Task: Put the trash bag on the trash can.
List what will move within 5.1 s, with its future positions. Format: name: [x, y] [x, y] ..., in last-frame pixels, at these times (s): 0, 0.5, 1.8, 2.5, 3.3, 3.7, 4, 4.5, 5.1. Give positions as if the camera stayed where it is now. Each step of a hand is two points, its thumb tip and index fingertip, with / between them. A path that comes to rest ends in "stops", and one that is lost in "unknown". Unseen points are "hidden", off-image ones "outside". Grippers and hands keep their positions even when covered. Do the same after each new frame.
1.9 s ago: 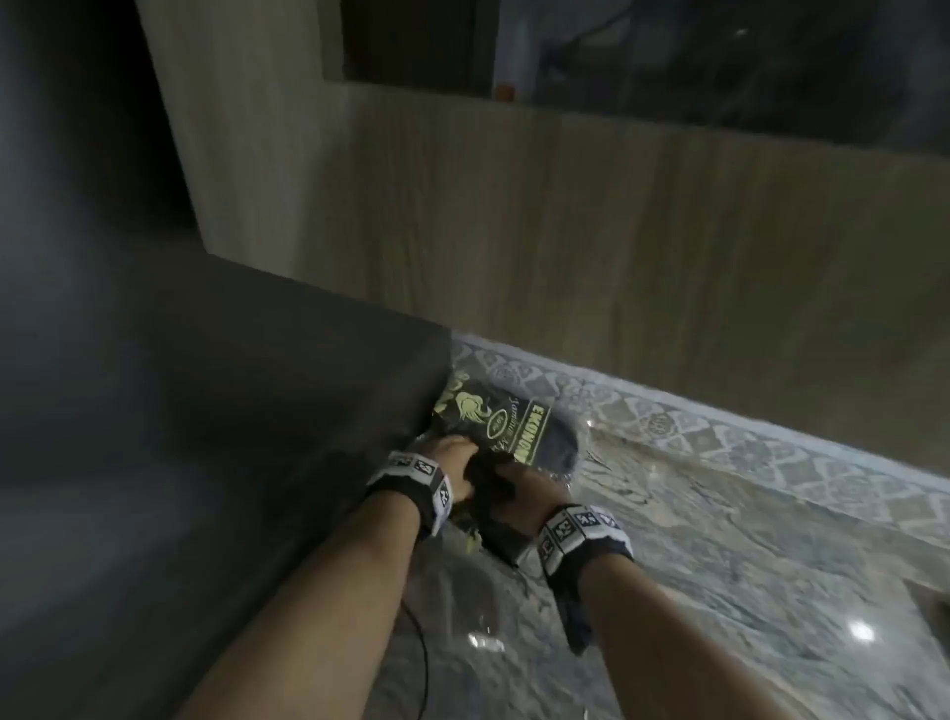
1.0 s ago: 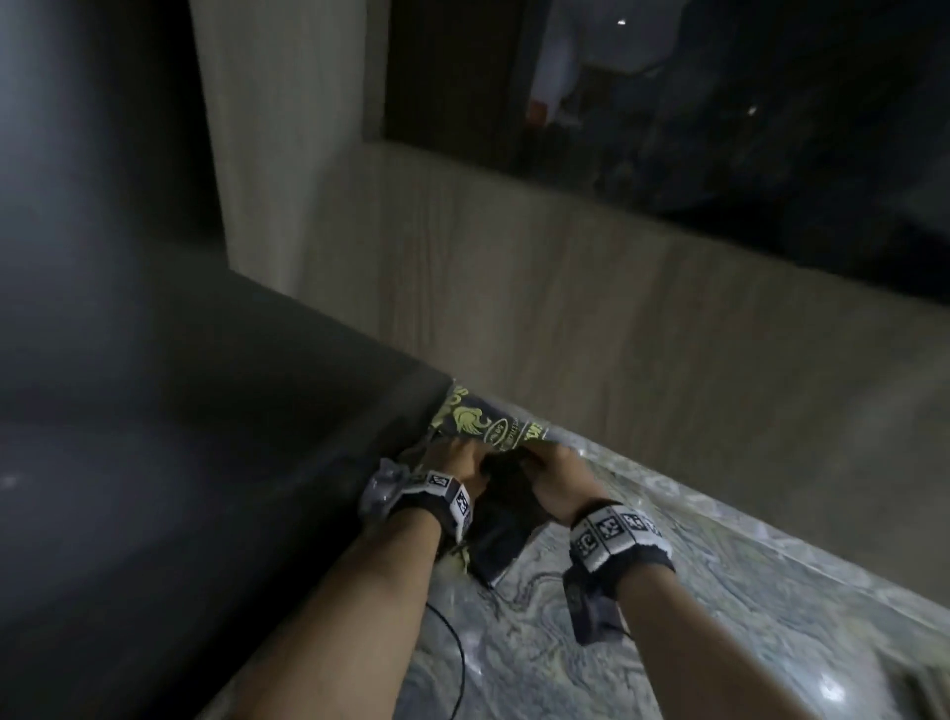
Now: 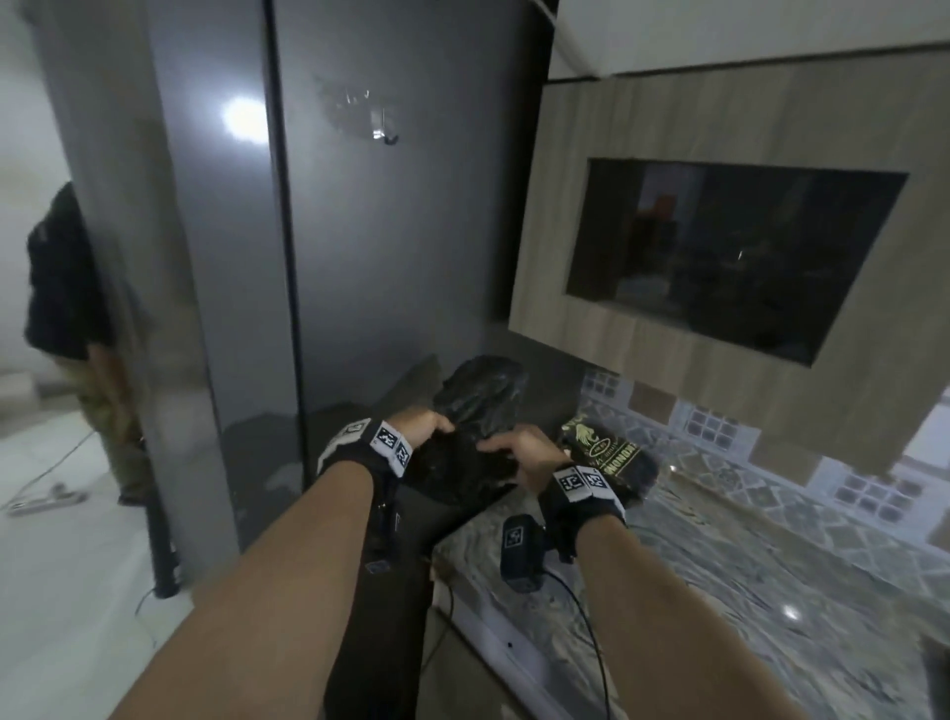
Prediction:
black plastic trash bag: [472, 428] [476, 439] [437, 520] [426, 606] [403, 676] outside outside outside outside
left hand: [455, 434]/[449, 433] [458, 477]/[459, 456] [387, 434]/[399, 432] [380, 555]/[367, 547] [363, 641]/[364, 646] outside outside outside outside
right hand: [479, 453]/[476, 449] [488, 454]/[500, 448] [493, 485]/[488, 484] [474, 535]/[482, 548] [448, 616]/[454, 633] [448, 706]/[449, 712] outside outside outside

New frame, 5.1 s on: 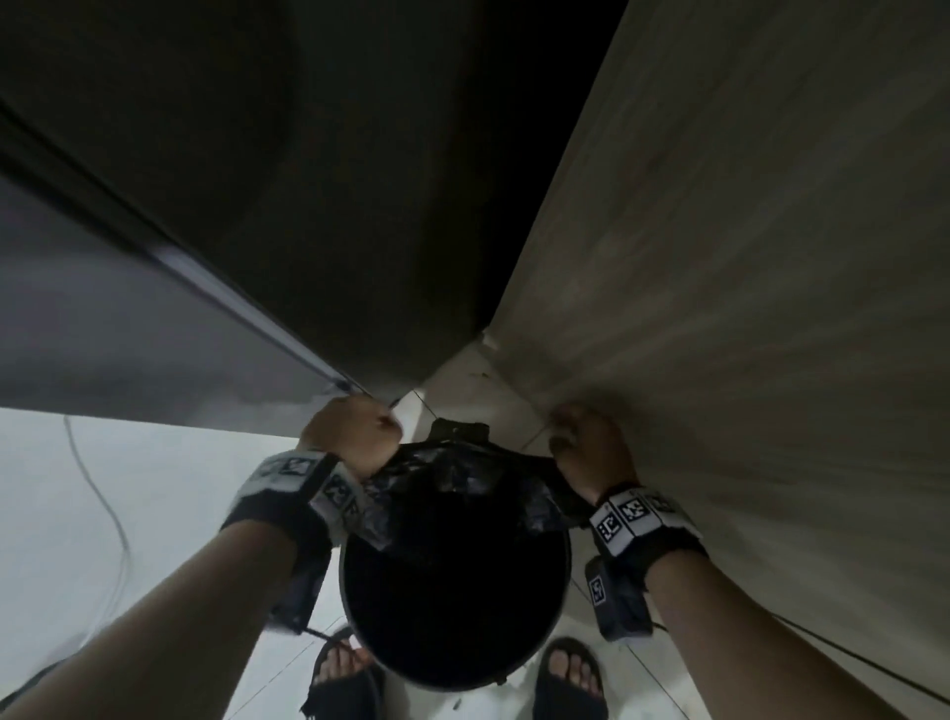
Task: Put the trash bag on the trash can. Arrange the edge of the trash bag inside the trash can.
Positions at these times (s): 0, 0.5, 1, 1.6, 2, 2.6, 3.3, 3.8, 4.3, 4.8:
black plastic trash bag: [468, 493] [452, 518] [455, 458] [468, 519] [465, 524] [465, 532] [464, 525] [457, 521] [465, 534] [463, 537]
left hand: [395, 426]/[398, 434] [377, 501]/[377, 492] [362, 492]/[358, 468] [426, 606]/[374, 503] [382, 678]/[399, 664] [363, 580]/[361, 565] [456, 498]/[458, 484] [467, 574]/[452, 557] [443, 552]/[436, 541] [496, 615]/[458, 516]
right hand: [555, 442]/[549, 416] [542, 542]/[554, 551] [554, 489]/[563, 474] [589, 576]/[609, 517] [560, 637]/[557, 640] [618, 592]/[598, 581] [505, 492]/[492, 467] [466, 493]/[468, 474] [494, 567]/[497, 549] [470, 511]/[471, 452]

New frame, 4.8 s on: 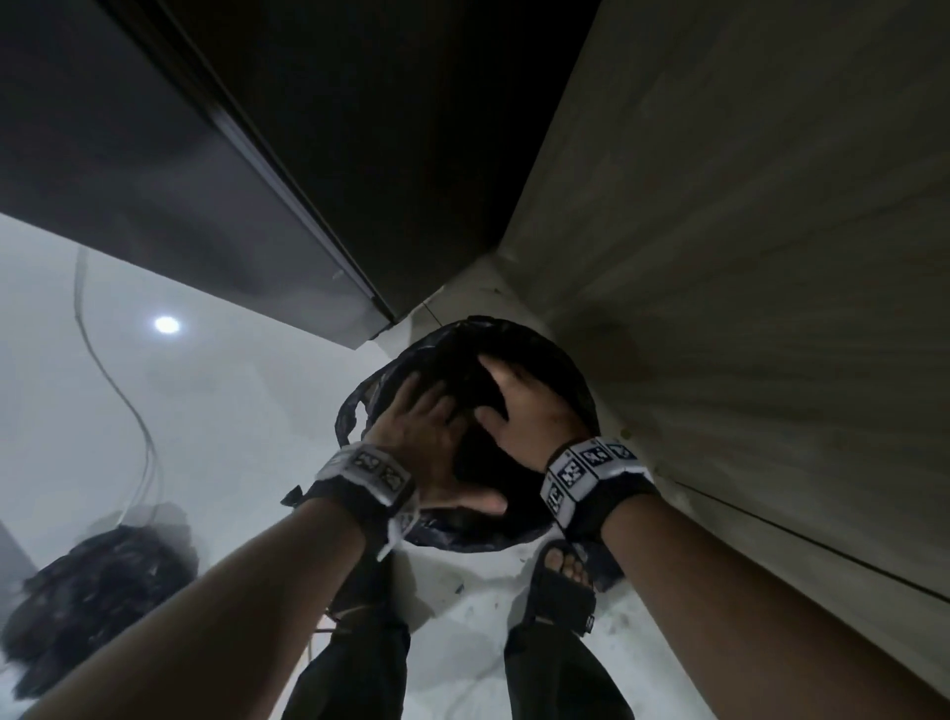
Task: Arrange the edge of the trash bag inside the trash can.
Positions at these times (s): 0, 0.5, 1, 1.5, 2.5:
black plastic trash bag: [472, 430] [485, 438] [482, 445] [493, 439] [496, 326]
round black trash can: [478, 434] [486, 443] [484, 451] [499, 445] [498, 327]
left hand: [502, 497]/[467, 414] [422, 370]/[417, 354] [408, 484]/[374, 383] [434, 532]/[394, 380] [434, 400]/[388, 273]
right hand: [480, 408]/[482, 352] [568, 380]/[556, 362] [566, 470]/[583, 395] [570, 480]/[600, 378] [581, 362]/[607, 287]

